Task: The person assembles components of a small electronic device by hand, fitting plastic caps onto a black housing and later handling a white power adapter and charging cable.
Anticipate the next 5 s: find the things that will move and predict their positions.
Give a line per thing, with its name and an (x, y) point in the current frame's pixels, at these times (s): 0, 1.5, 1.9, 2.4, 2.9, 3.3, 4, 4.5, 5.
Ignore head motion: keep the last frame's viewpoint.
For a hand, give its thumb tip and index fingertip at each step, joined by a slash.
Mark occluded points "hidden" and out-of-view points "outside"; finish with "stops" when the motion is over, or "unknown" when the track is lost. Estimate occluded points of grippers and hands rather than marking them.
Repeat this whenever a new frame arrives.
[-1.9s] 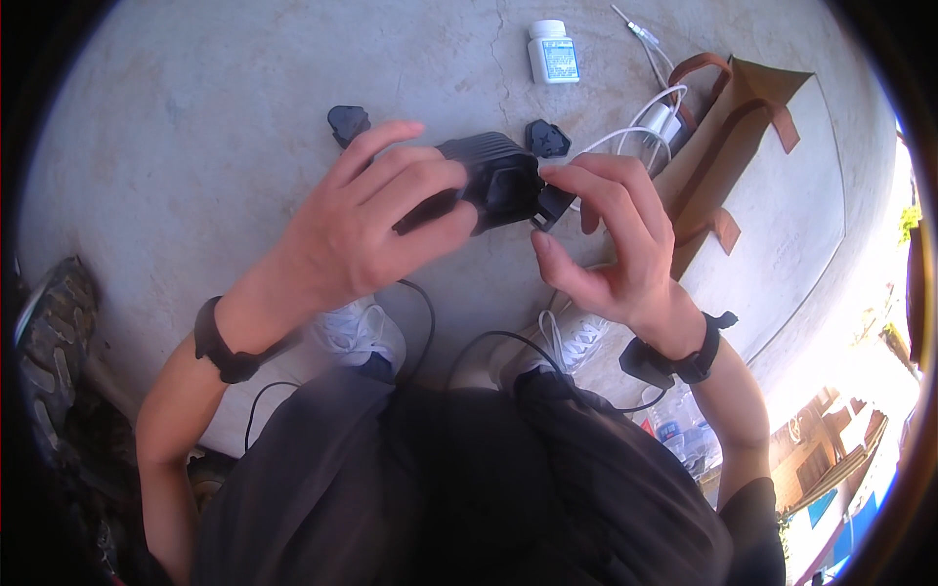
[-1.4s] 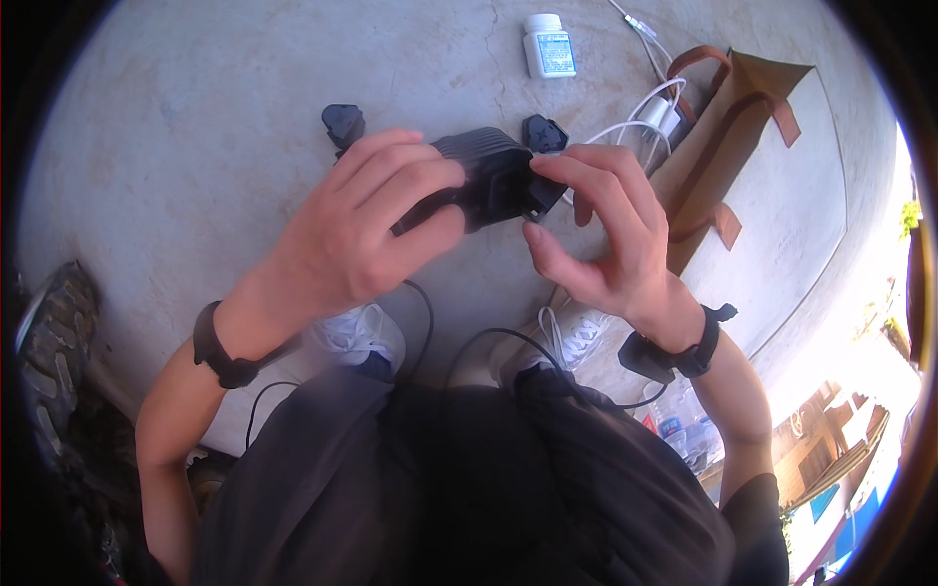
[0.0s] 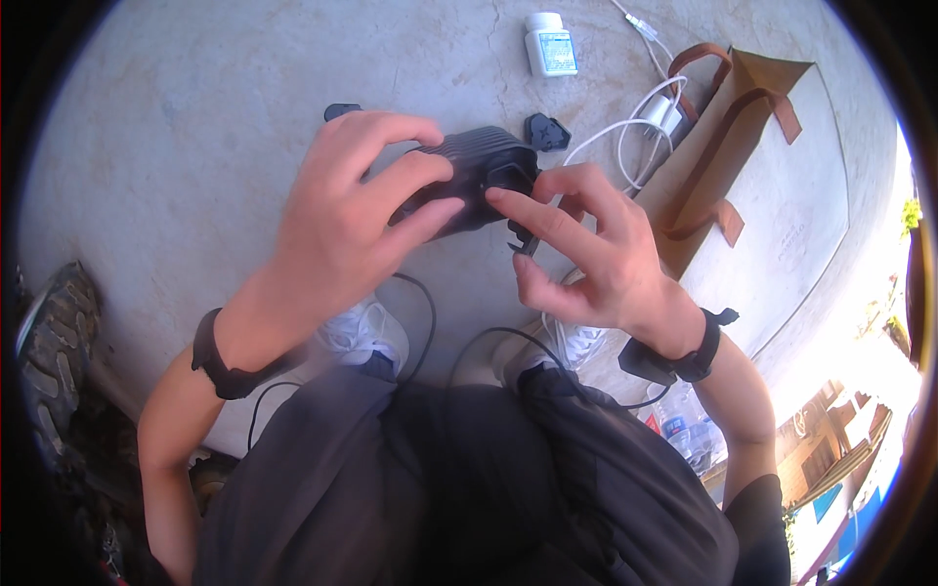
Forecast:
black ribbed housing: (473, 176) (467, 170) (467, 170) (470, 167) (472, 165) (471, 167) (467, 168) (467, 155) (467, 163)
left hand: (422, 201)/(435, 175) (411, 241)/(417, 218) (416, 243)/(418, 221) (421, 242)/(420, 221) (426, 243)/(426, 215) (439, 249)/(433, 208) (450, 256)/(421, 192) (436, 234)/(437, 170) (421, 227)/(418, 158)
right hand: (532, 256)/(500, 202) (499, 259)/(485, 200) (497, 260)/(486, 202) (499, 261)/(476, 203) (497, 257)/(480, 200) (495, 260)/(481, 197) (496, 264)/(475, 205) (512, 259)/(491, 207) (515, 259)/(495, 210)

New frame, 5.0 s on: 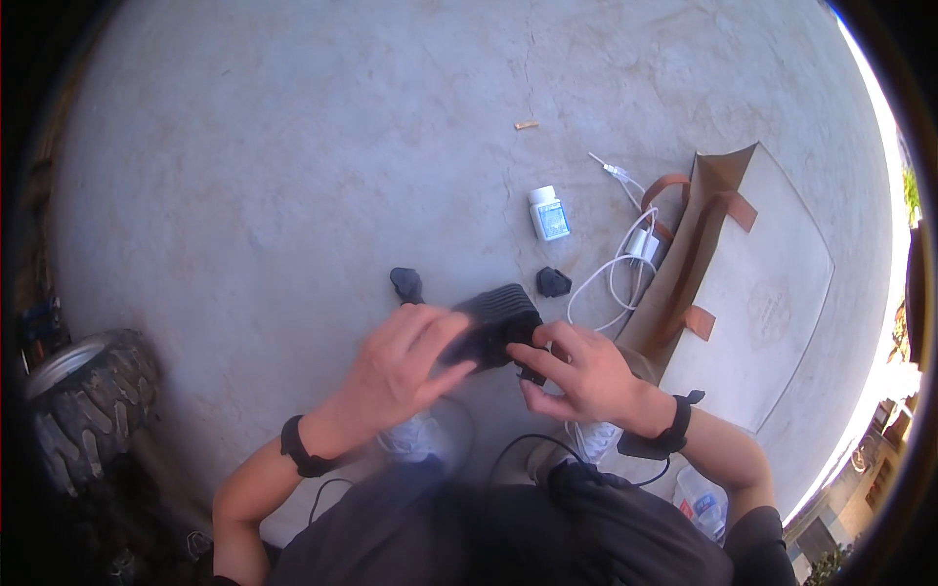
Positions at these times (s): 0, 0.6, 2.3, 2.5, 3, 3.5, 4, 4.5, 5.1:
black plastic cap: (533, 369) (515, 380) (528, 398) (527, 399) (539, 394) (552, 389) (564, 368) (564, 364) (579, 352)
black plastic cap: hidden hidden (448, 318) (443, 314) (459, 337) (486, 351) (510, 363) (507, 355) (517, 336)
left hand: (464, 365)/(460, 321) (457, 357)/(457, 319) (446, 343)/(443, 297) (441, 339)/(436, 289) (455, 352)/(461, 310) (481, 400)/(511, 372) (470, 370)/(485, 347) (472, 373)/(482, 347) (469, 366)/(477, 339)
right hand: (530, 382)/(513, 351) (509, 393)/(496, 350) (520, 414)/(501, 389) (518, 416)/(502, 393) (533, 405)/(519, 388) (513, 397)/(517, 361) (523, 362)/(525, 363) (523, 355)/(522, 357) (539, 342)/(536, 335)

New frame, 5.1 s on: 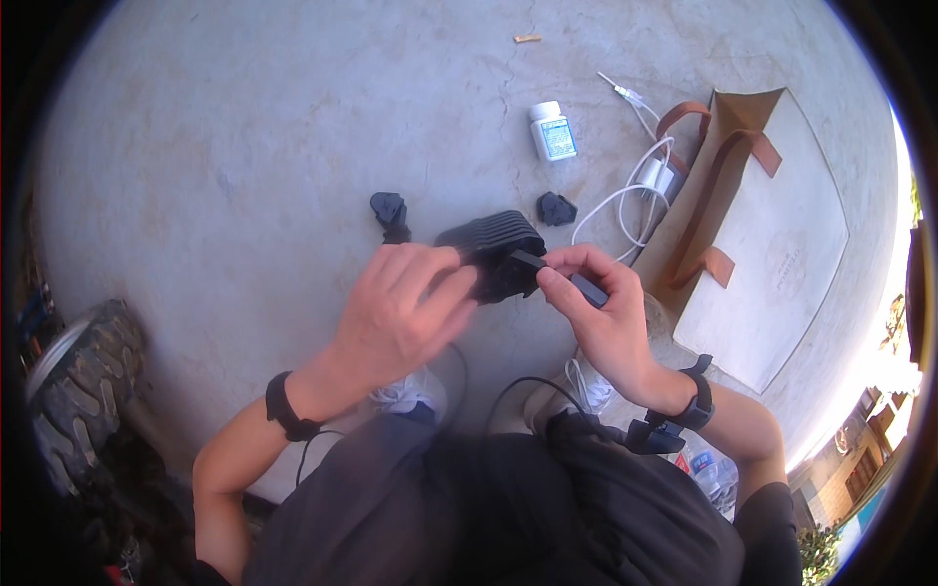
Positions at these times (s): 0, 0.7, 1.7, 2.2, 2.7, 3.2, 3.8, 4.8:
black plastic cap: (588, 290) (524, 273) (517, 302) (587, 292) (572, 304) (555, 283) (553, 284) (554, 291)
black plastic cap: (516, 270) (485, 287) (475, 277) (484, 269) hidden hidden hidden hidden
left hand: (461, 303)/(470, 272) (456, 302)/(461, 277) (441, 290)/(460, 270) (454, 302)/(481, 276) (467, 316)/(510, 281) (464, 310)/(503, 278) (468, 306)/(501, 282) (465, 323)/(494, 302)
right hand: (542, 276)/(539, 269) (482, 278)/(483, 256) (518, 298)/(490, 278) (545, 278)/(541, 260) (547, 291)/(535, 262) (521, 279)/(519, 242) (530, 274)/(526, 242) (531, 275)/(526, 252)

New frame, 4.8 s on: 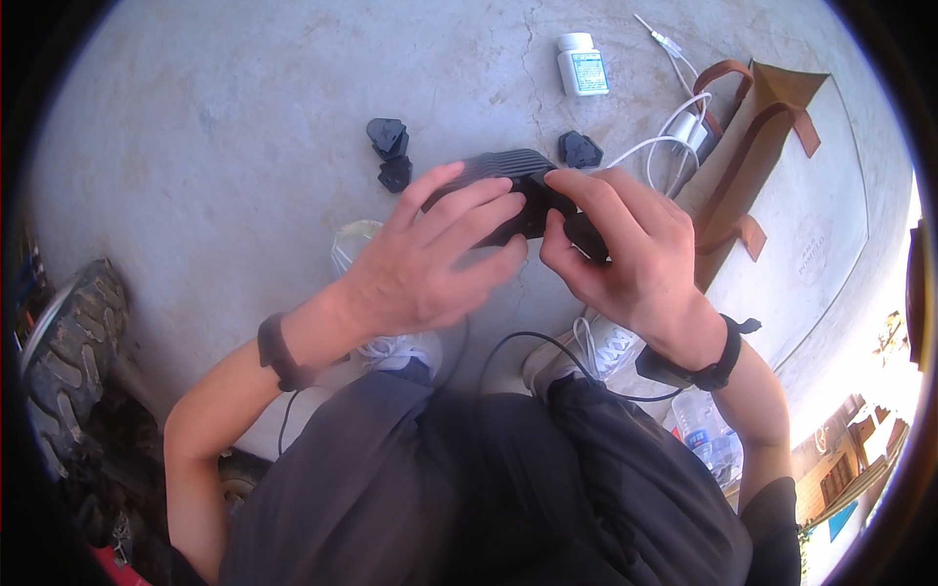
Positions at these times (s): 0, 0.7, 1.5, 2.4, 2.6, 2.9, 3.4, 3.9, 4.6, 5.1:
black plastic cap: (585, 236) (574, 244) (578, 248) (570, 256) (573, 251) (576, 245) (583, 233) (589, 222) (594, 261) (607, 244)
left hand: (472, 268)/(508, 245) (480, 260)/(501, 239) (491, 257)/(492, 238) (479, 256)/(483, 242) (480, 254)/(484, 243) (479, 255)/(482, 244) (476, 254)/(482, 240) (478, 252)/(484, 240) (474, 249)/(521, 228) (473, 249)/(521, 228)
right hand: (557, 215)/(556, 186) (554, 237)/(556, 197) (557, 239)/(556, 204) (558, 250)/(560, 231) (558, 246)/(560, 228) (551, 239)/(547, 220) (538, 227)/(541, 211) (552, 223)/(560, 202) (566, 250)/(563, 221) (561, 243)/(560, 212)

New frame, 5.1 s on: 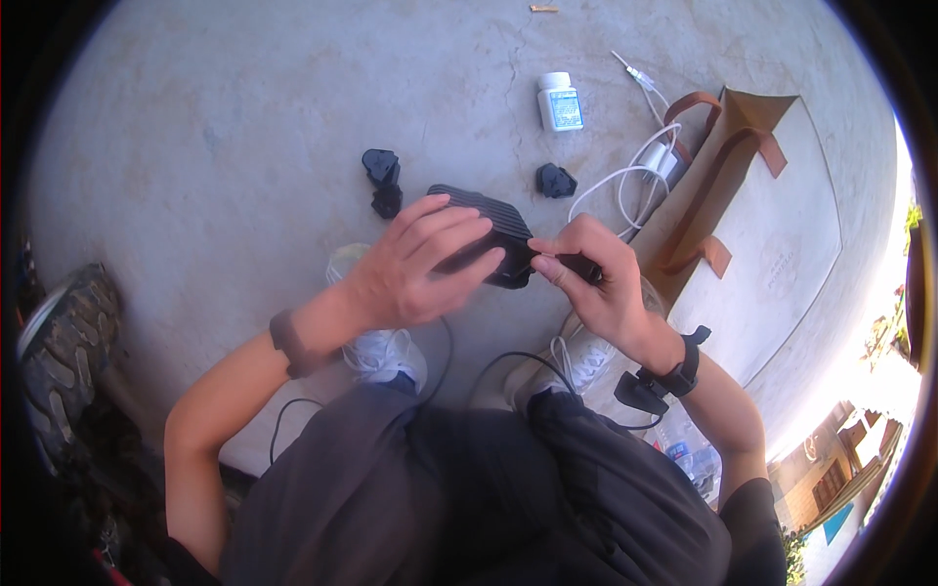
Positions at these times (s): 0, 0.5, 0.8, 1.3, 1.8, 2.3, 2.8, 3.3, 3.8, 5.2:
black plastic cap: (579, 268) (564, 254) (561, 252) (564, 248) (569, 235) (523, 270) (522, 260) stops
black plastic cap: (554, 180) (554, 180) (554, 180) (554, 180) (554, 180) (554, 180) (554, 180) (554, 180) (547, 183) (579, 214)
black plastic cap: (380, 164) (380, 164) (380, 164) (380, 164) (380, 164) (380, 164) (380, 164) (379, 170) (378, 174) (428, 234)
left hand: (455, 273)/(498, 255) (457, 272)/(498, 257) (459, 271)/(498, 254) (459, 268)/(499, 252) (449, 275)/(491, 263) (439, 273)/(470, 261) (442, 276)/(469, 264) (410, 234)/(440, 204) (376, 187)/(385, 152) (437, 271)/(426, 261)
right hand: (535, 268)/(533, 240) (529, 256)/(518, 229) (522, 250)/(519, 226) (524, 250)/(525, 226) (553, 263)/(555, 206) (520, 298)/(521, 250) (526, 273)/(539, 244) (558, 225)/(571, 206) (555, 205)/(543, 165) (569, 221)/(582, 199)

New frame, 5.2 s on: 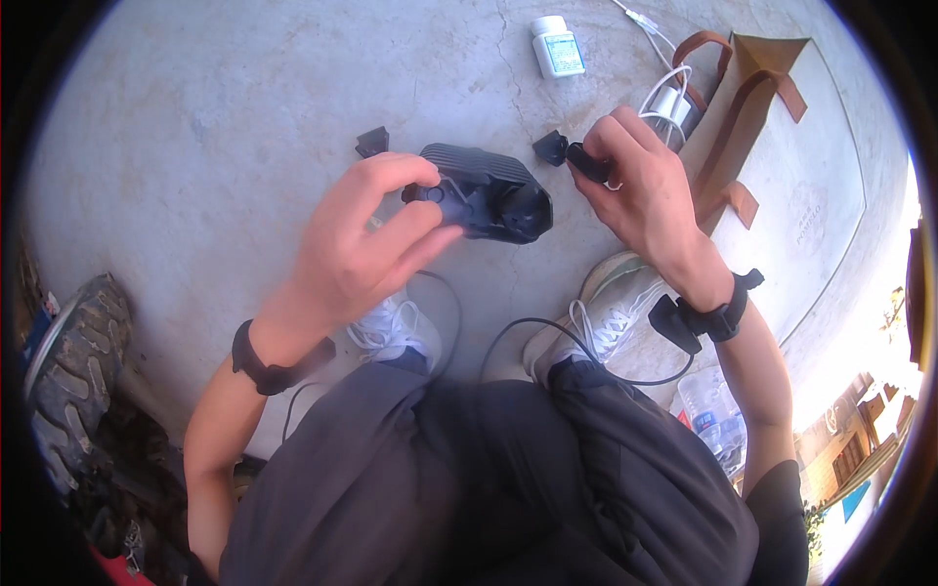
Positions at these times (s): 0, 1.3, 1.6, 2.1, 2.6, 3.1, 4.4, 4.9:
black ribbed housing: (481, 190) (468, 183) (464, 181) (460, 180) (469, 185) stops
black plastic cap: (589, 164) hidden (522, 226) (521, 224) (530, 214) stops
black plastic cap: (372, 142) (372, 142) (372, 142) (372, 142) (374, 144) (376, 145) (526, 311) (541, 243)
left hand: (438, 234)/(421, 222) (411, 223)/(449, 182) (408, 223)/(452, 183) (415, 229)/(453, 192) (394, 207)/(420, 157) (371, 170)/(373, 152) (522, 356)/(556, 259) (444, 248)/(433, 132)
right hand: (579, 173)/(592, 147) (501, 255)/(482, 238) (499, 249)/(482, 223) (503, 246)/(474, 220) (504, 250)/(480, 203) (532, 222)/(519, 172) (556, 296)/(551, 265) (572, 268)/(562, 230)

